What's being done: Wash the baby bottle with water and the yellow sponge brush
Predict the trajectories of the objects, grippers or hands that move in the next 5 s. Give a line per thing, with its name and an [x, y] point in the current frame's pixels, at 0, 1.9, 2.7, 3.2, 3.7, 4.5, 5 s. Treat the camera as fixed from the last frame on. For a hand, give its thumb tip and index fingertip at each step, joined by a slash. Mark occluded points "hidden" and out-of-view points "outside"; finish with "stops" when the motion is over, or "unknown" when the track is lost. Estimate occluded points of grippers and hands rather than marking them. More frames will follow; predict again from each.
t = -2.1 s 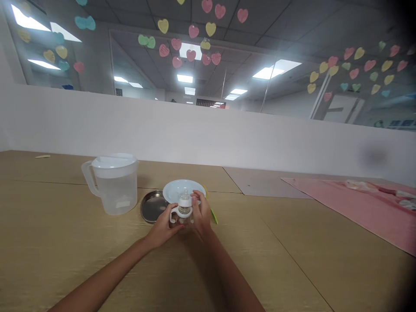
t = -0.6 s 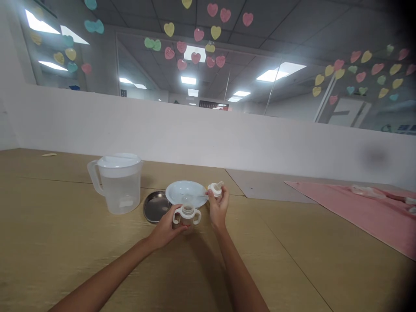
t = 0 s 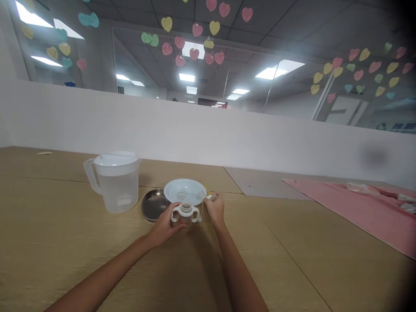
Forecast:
white bottle collar ring: [211, 198] [194, 188] [171, 205] [173, 207] [174, 205] [175, 198] hidden
clear bottle nipple with straw: [214, 195] hidden hidden hidden [184, 201] [197, 198] hidden
left hand: [186, 224]/[184, 204] [186, 225]/[182, 201] [173, 210]/[174, 196] [174, 213]/[177, 199] [174, 213]/[175, 199] [174, 200]/[173, 194] [179, 196]/[174, 196]
right hand: [206, 198]/[213, 196] [190, 181]/[194, 181] [175, 201]/[173, 199] [182, 202]/[174, 203] [186, 196]/[190, 197] [198, 197]/[198, 194] [200, 198]/[198, 197]

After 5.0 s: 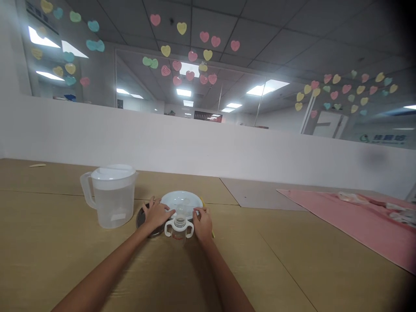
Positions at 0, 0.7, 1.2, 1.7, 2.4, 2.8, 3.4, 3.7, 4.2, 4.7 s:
translucent lidded water pitcher: [114, 197] [115, 193] [126, 190] [136, 192] [149, 196] [130, 188] [119, 193] stops
yellow sponge brush with green handle: [204, 206] [204, 206] [204, 206] [204, 206] [204, 206] [204, 206] [204, 206] [204, 206] [212, 210] [216, 205]
left hand: [174, 208]/[170, 209] [127, 197]/[93, 193] [135, 201]/[105, 188] [141, 204]/[125, 188] [147, 212]/[126, 195] [139, 204]/[107, 191] [131, 202]/[99, 193] [133, 201]/[97, 192] [184, 199]/[185, 201] [187, 202]/[183, 205]
right hand: [195, 210]/[193, 209] [197, 210]/[194, 210] [197, 210]/[194, 211] [197, 211]/[194, 211] [197, 211]/[194, 211] [196, 210]/[194, 211] [196, 210]/[193, 211] [206, 208]/[206, 205] [212, 220]/[209, 221] [216, 215]/[213, 214]

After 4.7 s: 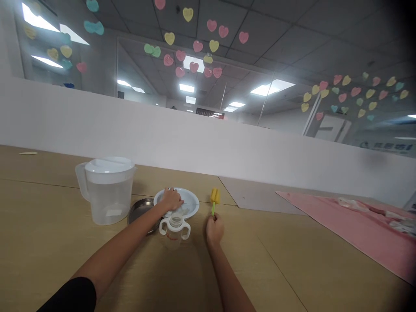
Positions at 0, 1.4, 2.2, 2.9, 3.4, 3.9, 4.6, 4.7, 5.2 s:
yellow sponge brush with green handle: [214, 205] [195, 202] [197, 197] [198, 196] [196, 198] [195, 199] [192, 202] stops
clear bottle nipple with straw: hidden hidden [178, 183] [156, 196] [141, 204] stops
left hand: [184, 199]/[179, 202] [181, 190]/[183, 192] [177, 185]/[180, 188] [156, 202]/[149, 208] [171, 201]/[168, 191] [169, 205]/[171, 199] [178, 179]/[179, 175] [181, 181]/[182, 177] [178, 181]/[177, 178]
right hand: [213, 215]/[210, 214] [202, 214]/[199, 208] [204, 211]/[202, 209] [204, 211]/[202, 210] [203, 212]/[201, 211] [201, 212]/[200, 212] [200, 215]/[197, 210] stops

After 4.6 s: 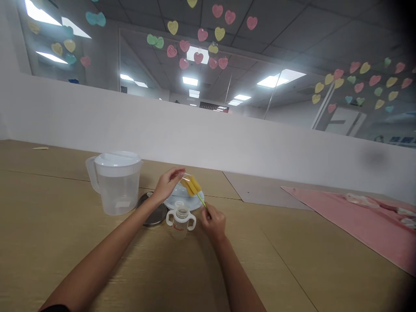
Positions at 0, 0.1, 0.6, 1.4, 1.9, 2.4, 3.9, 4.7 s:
clear plastic bottle cap: [185, 179] [186, 181] [180, 179] [166, 193] [156, 203] stops
left hand: [184, 173]/[185, 169] [187, 175]/[188, 171] [184, 174]/[183, 172] [168, 191]/[177, 180] [188, 204]/[186, 203] [189, 180]/[186, 178] [185, 203]/[179, 207] [159, 197]/[163, 185]

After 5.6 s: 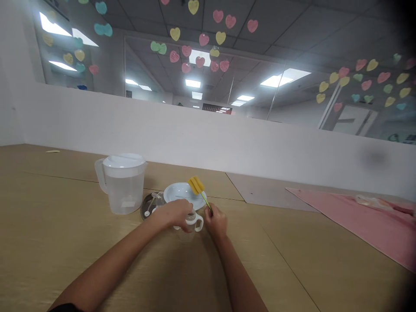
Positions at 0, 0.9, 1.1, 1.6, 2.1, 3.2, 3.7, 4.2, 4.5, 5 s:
clear baby bottle with white handles: [188, 222] [171, 177] [174, 176] [172, 174] [183, 185] [188, 222] [188, 222] [188, 219] stops
yellow sponge brush with green handle: [202, 194] [193, 191] [193, 193] [193, 193] [213, 203] [210, 201] stops
clear bottle nipple with straw: [153, 198] hidden hidden hidden hidden hidden hidden [166, 182] [176, 179] [181, 187]
left hand: [191, 232]/[191, 215] [174, 180]/[181, 171] [178, 181]/[187, 177] [178, 179]/[186, 176] [187, 186]/[182, 166] [162, 194]/[159, 196] [152, 204]/[153, 205] [159, 186]/[161, 188] [171, 181]/[171, 186] [179, 186]/[183, 189]
right hand: [209, 207]/[206, 206] [203, 204]/[200, 199] [201, 207]/[199, 201] [202, 205]/[200, 201] [216, 214]/[215, 205] [202, 202]/[202, 197] [207, 201]/[204, 201] [189, 217]/[192, 206] [189, 213]/[192, 202] [204, 205]/[201, 204]

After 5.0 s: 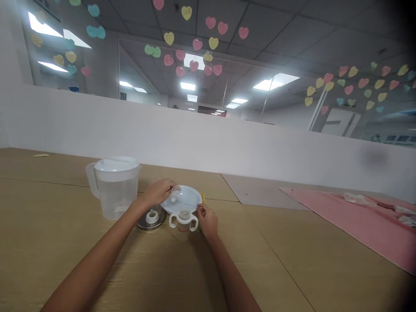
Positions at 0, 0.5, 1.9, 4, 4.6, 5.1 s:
clear bottle nipple with straw: [176, 190] [178, 190] [177, 193] [191, 200] [188, 199] [176, 193]
thin wire straw brush: [188, 205] [208, 199] [179, 206] [193, 204] [190, 203] [193, 198]
left hand: [173, 189]/[178, 191] [175, 190]/[179, 192] [177, 193]/[178, 197] [196, 200]/[196, 206] [192, 197]/[191, 203] [177, 193]/[178, 197]
right hand: [199, 207]/[196, 206] [217, 199]/[215, 199] [181, 230]/[174, 231] [195, 210]/[190, 202] [193, 216]/[187, 207] [197, 223]/[191, 213]

